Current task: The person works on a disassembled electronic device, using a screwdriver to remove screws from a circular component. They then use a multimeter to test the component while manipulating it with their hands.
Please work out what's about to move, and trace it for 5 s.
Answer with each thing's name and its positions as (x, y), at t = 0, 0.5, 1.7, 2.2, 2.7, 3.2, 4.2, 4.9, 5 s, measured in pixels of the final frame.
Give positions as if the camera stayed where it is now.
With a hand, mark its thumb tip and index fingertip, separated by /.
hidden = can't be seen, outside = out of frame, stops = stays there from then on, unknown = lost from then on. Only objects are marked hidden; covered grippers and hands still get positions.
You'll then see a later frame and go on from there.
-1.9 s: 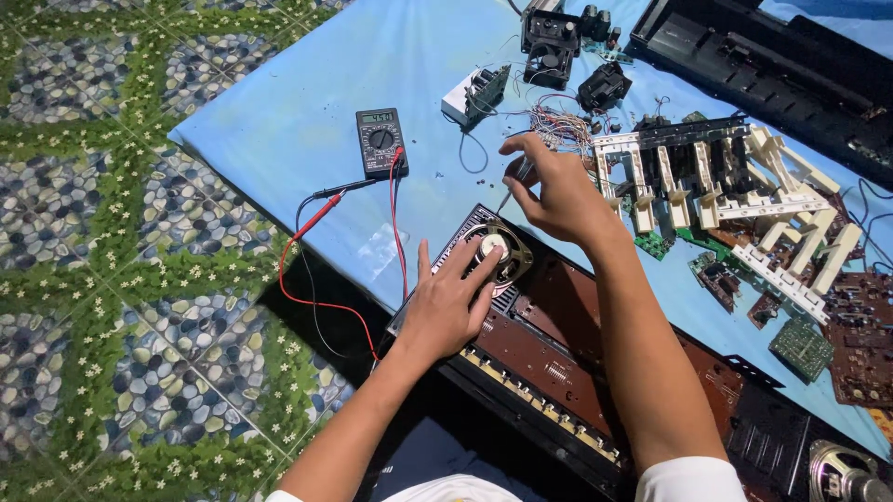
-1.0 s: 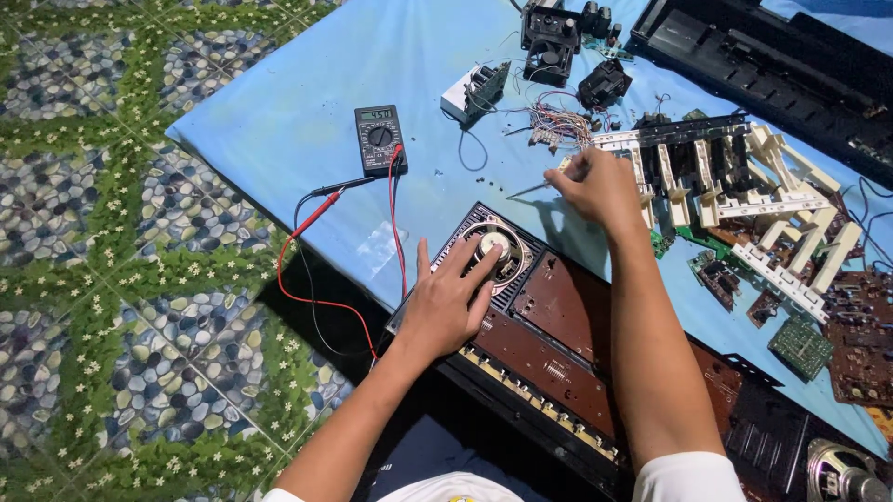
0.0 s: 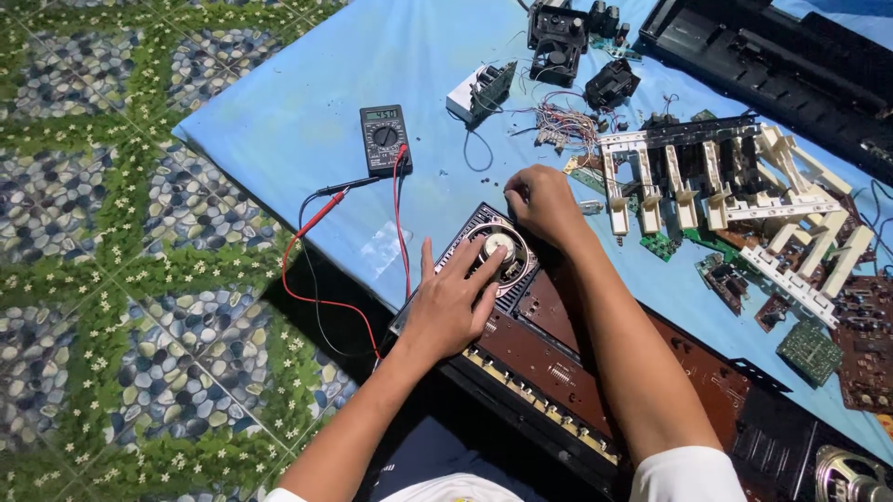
small screwdriver with clear handle: (586, 208) (586, 208) (586, 208) (586, 208) (586, 208) (586, 208) (586, 208) (562, 172) (557, 176)
tiny dark screw: (508, 191) (493, 219) stops
right hand: (511, 196)/(511, 193) (500, 223)/(499, 219) (505, 221)/(499, 215) (504, 222)/(498, 218) (499, 224)/(498, 218) (496, 221)/(498, 215) (540, 212)/(537, 194) (550, 185)/(537, 171) (545, 189)/(532, 172)

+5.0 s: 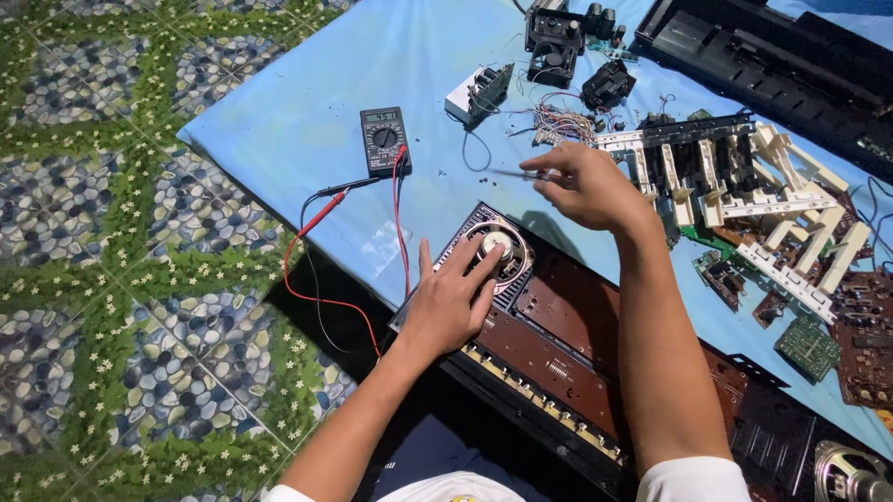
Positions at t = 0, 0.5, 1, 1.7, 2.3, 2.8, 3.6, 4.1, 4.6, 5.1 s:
small screwdriver with clear handle: (536, 174) (517, 162) (515, 172) (518, 173) (510, 174) (510, 172) stops
right hand: (541, 188)/(528, 171) (511, 168)/(512, 154) (509, 181)/(500, 163) (499, 184)/(489, 167) (498, 186)/(491, 171) (501, 185)/(492, 170) (501, 186)/(496, 172) stops

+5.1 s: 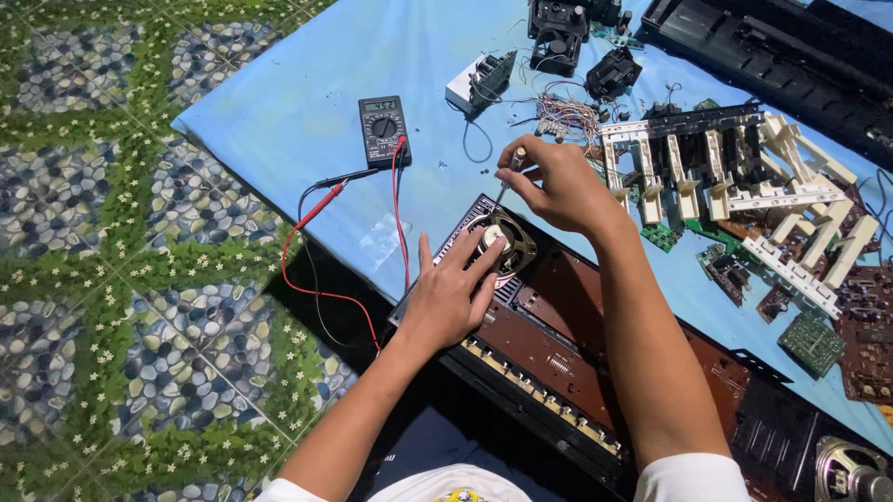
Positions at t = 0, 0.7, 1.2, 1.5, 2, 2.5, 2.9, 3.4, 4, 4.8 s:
small screwdriver with clear handle: (515, 166) (515, 165) (517, 166) (511, 170) (506, 181) (505, 183) (505, 181) stops
right hand: (507, 177)/(506, 164) (507, 172)/(505, 160) (509, 171)/(505, 144) (502, 179)/(500, 155) (502, 188)/(504, 173) (498, 190)/(501, 174) (494, 184)/(506, 173) (493, 176)/(499, 165) (485, 176)/(487, 153) (495, 177)/(489, 151)

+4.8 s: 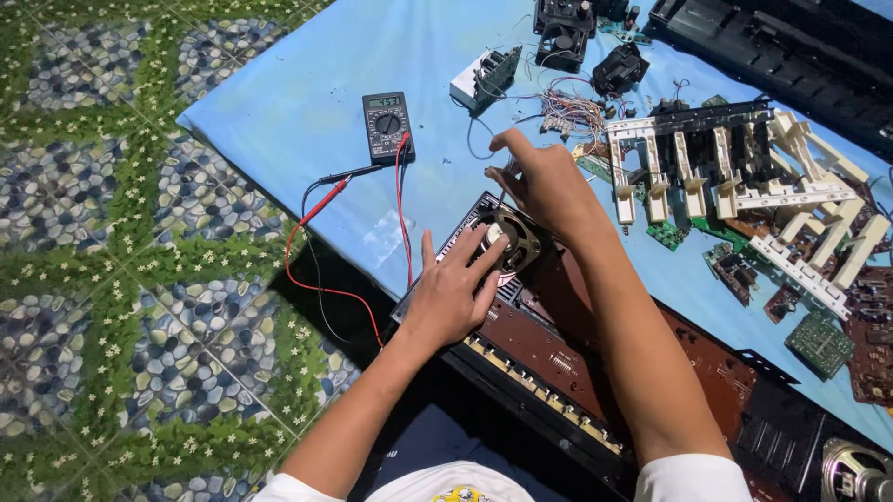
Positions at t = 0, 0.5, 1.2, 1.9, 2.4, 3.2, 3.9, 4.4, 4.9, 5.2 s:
small screwdriver with clear handle: (509, 172) (506, 171) (500, 171) (534, 133) (502, 161) (563, 217) (561, 230) stops
tiny dark screw: hidden hidden hidden (500, 171) (492, 173) (542, 229) (542, 243) stops
left hand: (497, 274)/(507, 239) (495, 273)/(503, 239) (493, 271)/(501, 240) (496, 274)/(506, 233) (493, 273)/(499, 230) (493, 273)/(499, 231) (500, 273)/(505, 222) stops
right hand: (499, 175)/(493, 149) (495, 181)/(478, 138) (484, 180)/(469, 146) (531, 145)/(524, 139) (498, 172)/(496, 167) (554, 235)/(546, 227) (556, 248)/(547, 242) stops

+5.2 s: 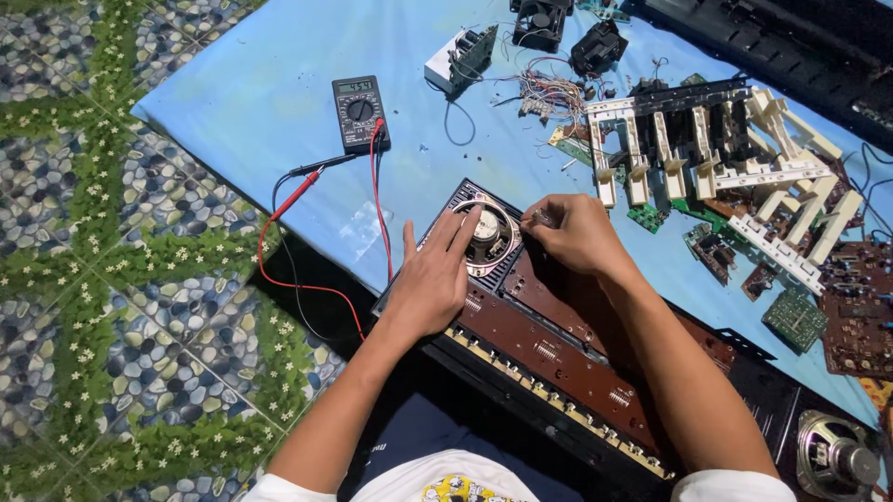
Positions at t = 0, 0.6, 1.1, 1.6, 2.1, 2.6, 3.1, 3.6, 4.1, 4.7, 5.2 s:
small screwdriver with clear handle: (544, 215) (545, 212) (544, 205) (568, 178) (500, 227) (505, 230) (506, 229) (505, 227) (510, 220) (575, 193) (578, 191)
left hand: (460, 260)/(480, 207) (449, 259)/(478, 205) (453, 299)/(456, 257) (453, 316)/(445, 268) (449, 317)/(447, 270) (446, 318)/(446, 270) (449, 318)/(450, 268) (448, 316)/(448, 267) (467, 267)/(461, 210) (474, 254)/(493, 219) (476, 256)/(497, 221)
right hand: (533, 232)/(523, 226) (533, 231)/(529, 226) (537, 218)/(525, 208) (561, 190)/(558, 181) (482, 249)/(475, 215) (487, 248)/(482, 212) (491, 242)/(481, 211) (492, 243)/(482, 214) (481, 244)/(477, 200) (557, 201)/(552, 190) (564, 201)/(555, 192)

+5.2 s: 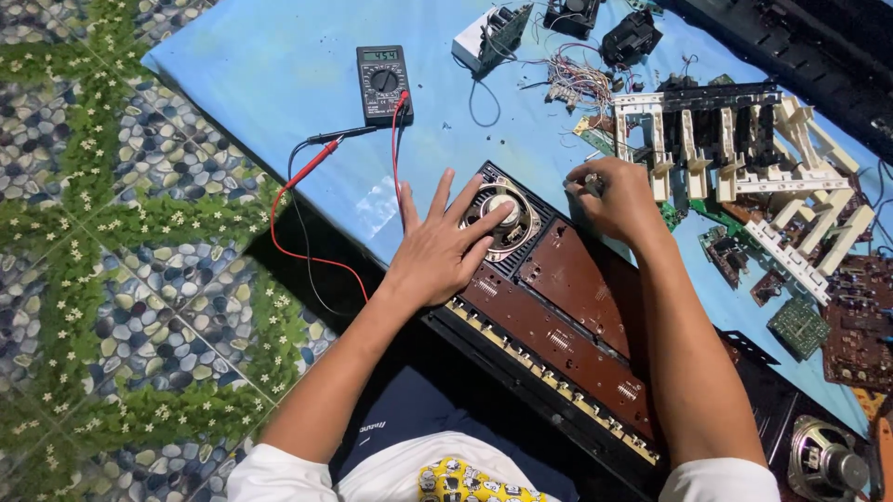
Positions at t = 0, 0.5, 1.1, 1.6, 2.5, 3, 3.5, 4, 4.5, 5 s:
small screwdriver with clear handle: (592, 183) (633, 175) (597, 170) (565, 203) (566, 205) (562, 205) (564, 206) (561, 206) (546, 189) (515, 211)
left hand: (489, 241)/(513, 207) (486, 241)/(511, 207) (488, 240)/(513, 206) (488, 239)/(511, 206) (442, 219)/(434, 165) (453, 278)/(442, 236) (456, 277)/(446, 234) (457, 277)/(449, 235) (463, 275)/(453, 231) (481, 255)/(454, 217)
right hand: (576, 192)/(568, 182) (615, 188)/(610, 177) (582, 173)/(577, 168) (549, 221)/(542, 214) (550, 222)/(540, 214) (552, 222)/(546, 214) (549, 225)/(541, 216) (550, 225)/(544, 218) (536, 191)/(539, 185) (514, 197)/(509, 188)

